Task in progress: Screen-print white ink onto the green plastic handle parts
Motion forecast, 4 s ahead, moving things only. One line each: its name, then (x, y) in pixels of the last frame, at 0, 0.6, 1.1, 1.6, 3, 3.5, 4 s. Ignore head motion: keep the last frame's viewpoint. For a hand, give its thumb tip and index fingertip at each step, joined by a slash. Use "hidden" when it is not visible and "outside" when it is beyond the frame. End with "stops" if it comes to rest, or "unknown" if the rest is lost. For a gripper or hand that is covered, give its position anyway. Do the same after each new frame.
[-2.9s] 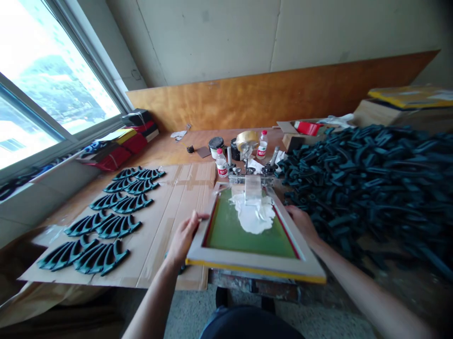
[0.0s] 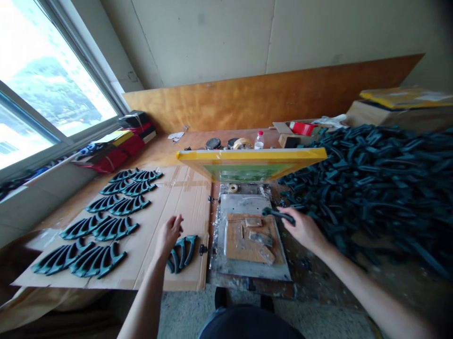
hinged screen-printing frame with green mesh: (246, 168) (246, 231) (242, 233) (243, 233) (256, 168) stops
small ink squeegee: (248, 187) (248, 187) (248, 234) (252, 241) hidden hidden hidden
green plastic handle: (278, 215) hidden hidden hidden (154, 274) (158, 268) (157, 267)
green plastic handle: hidden hidden hidden hidden (296, 208) (271, 214) (247, 229)
left hand: (181, 216)/(183, 223) (196, 225)/(205, 225) (208, 242)/(207, 234) (208, 241)/(207, 233) (164, 267)/(169, 274) (166, 261)/(162, 261) (174, 264)/(176, 264)
right hand: (288, 219)/(279, 211) (279, 221)/(271, 222) (259, 232)/(253, 236) (257, 237)/(250, 238) (298, 208)/(295, 205) (272, 215)/(271, 211) (255, 231)/(245, 230)

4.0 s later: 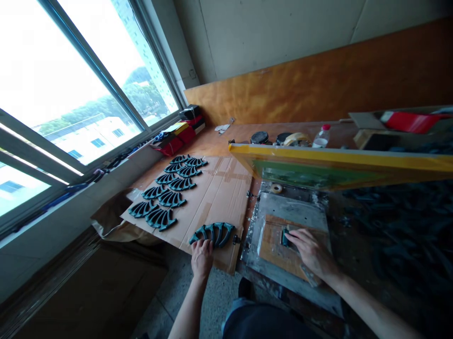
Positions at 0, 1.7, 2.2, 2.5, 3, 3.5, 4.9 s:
hinged screen-printing frame with green mesh: (322, 169) (322, 169) (322, 169) (312, 183) (282, 239) (282, 239) (301, 168)
small ink squeegee: hidden hidden (301, 165) (301, 165) (293, 210) (294, 237) hidden
nested bunch of green plastic handles: (214, 234) (212, 156) (216, 160) stops
green plastic handle: (205, 234) (208, 157) (210, 160) (210, 160) (210, 160) (210, 160) hidden
green plastic handle: (197, 238) (204, 158) (206, 160) (206, 160) (206, 160) (206, 160) hidden
green plastic handle: (287, 236) hidden (283, 231) (285, 237) hidden hidden (235, 219)
left hand: (210, 242)/(211, 242) (220, 165)/(218, 159) (231, 153)/(239, 154) (235, 163)/(249, 177) (245, 226)/(242, 216) (246, 227)/(244, 219) (242, 226)/(242, 234)

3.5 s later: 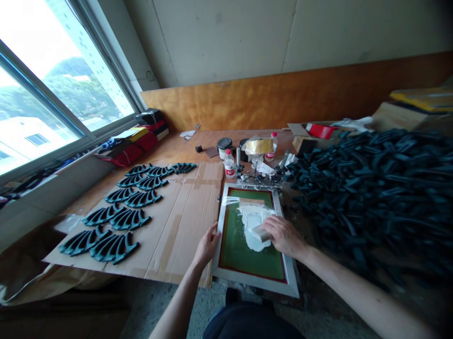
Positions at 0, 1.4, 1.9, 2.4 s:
hinged screen-printing frame with green mesh: (253, 235) (262, 170) (262, 170) (257, 235)
small ink squeegee: (262, 232) hidden hidden (259, 196)
green plastic handle: hidden (208, 226) (202, 234) (202, 234)
green plastic handle: hidden (328, 227) (270, 237) hidden
left hand: (219, 232)/(217, 225) (216, 232)/(216, 240) (204, 182)/(210, 181) (215, 224)/(217, 220)
right hand: (274, 238)/(265, 239) (324, 232)/(319, 231) (283, 236)/(270, 227) (287, 213)/(283, 204)

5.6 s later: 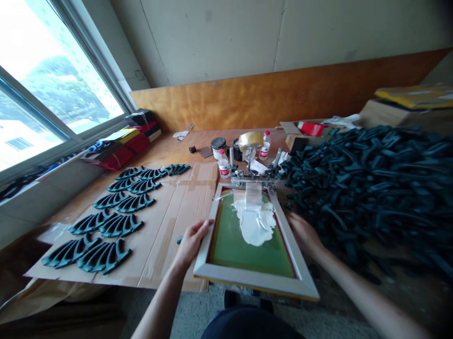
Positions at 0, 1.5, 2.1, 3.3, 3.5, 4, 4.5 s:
hinged screen-printing frame with green mesh: (252, 235) (259, 176) (249, 170) (254, 226) (249, 236) stops
small ink squeegee: (253, 195) (253, 195) (253, 195) (253, 195) (250, 205) (257, 233) (252, 204)
green plastic handle: hidden (260, 234) (203, 245) (183, 249) (177, 250) stops
left hand: (208, 220)/(212, 218) (194, 172)/(209, 177) (208, 242)/(212, 250) (202, 211)/(211, 213) (213, 239)/(209, 227) (213, 239)/(211, 229) (213, 234)/(209, 223)
right hand: (281, 217)/(274, 209) (271, 212)/(276, 214) (279, 225)/(276, 225) unknown

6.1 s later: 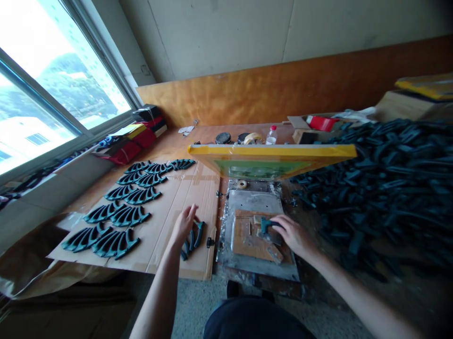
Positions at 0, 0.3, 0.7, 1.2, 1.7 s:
hinged screen-printing frame with green mesh: (263, 161) (264, 166) (252, 230) stops
small ink squeegee: hidden hidden (254, 198) (263, 223) (257, 197)
green plastic handle: (269, 224) (257, 226) hidden hidden hidden
left hand: (194, 206)/(197, 209) (195, 164)/(213, 173) (218, 231)/(213, 221) (218, 231)/(216, 225) (217, 227)/(213, 219)
right hand: (278, 225)/(272, 221) (268, 232)/(257, 227) (264, 202)/(262, 190) (270, 231)/(265, 237) (259, 205)/(253, 192)

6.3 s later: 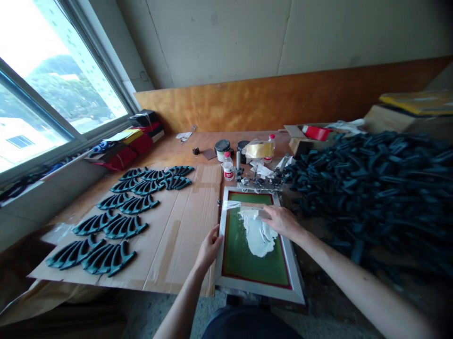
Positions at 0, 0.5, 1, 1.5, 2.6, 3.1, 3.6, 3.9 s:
hinged screen-printing frame with green mesh: (255, 240) (255, 240) (255, 239) (268, 201) (262, 173) (261, 238) (255, 239) (256, 240)
small ink squeegee: (264, 213) (266, 249) (266, 245) (262, 179) (262, 179) (262, 179) (264, 245) (263, 244)
left hand: (222, 234)/(220, 228) (222, 235)/(221, 229) (223, 235)/(221, 229) (208, 187)/(219, 191) (211, 214)/(209, 219) (214, 221)/(218, 222) (222, 241)/(220, 234) (222, 241)/(219, 233)
right hand: (265, 218)/(264, 214) (277, 249)/(268, 252) (269, 245)/(260, 243) unknown

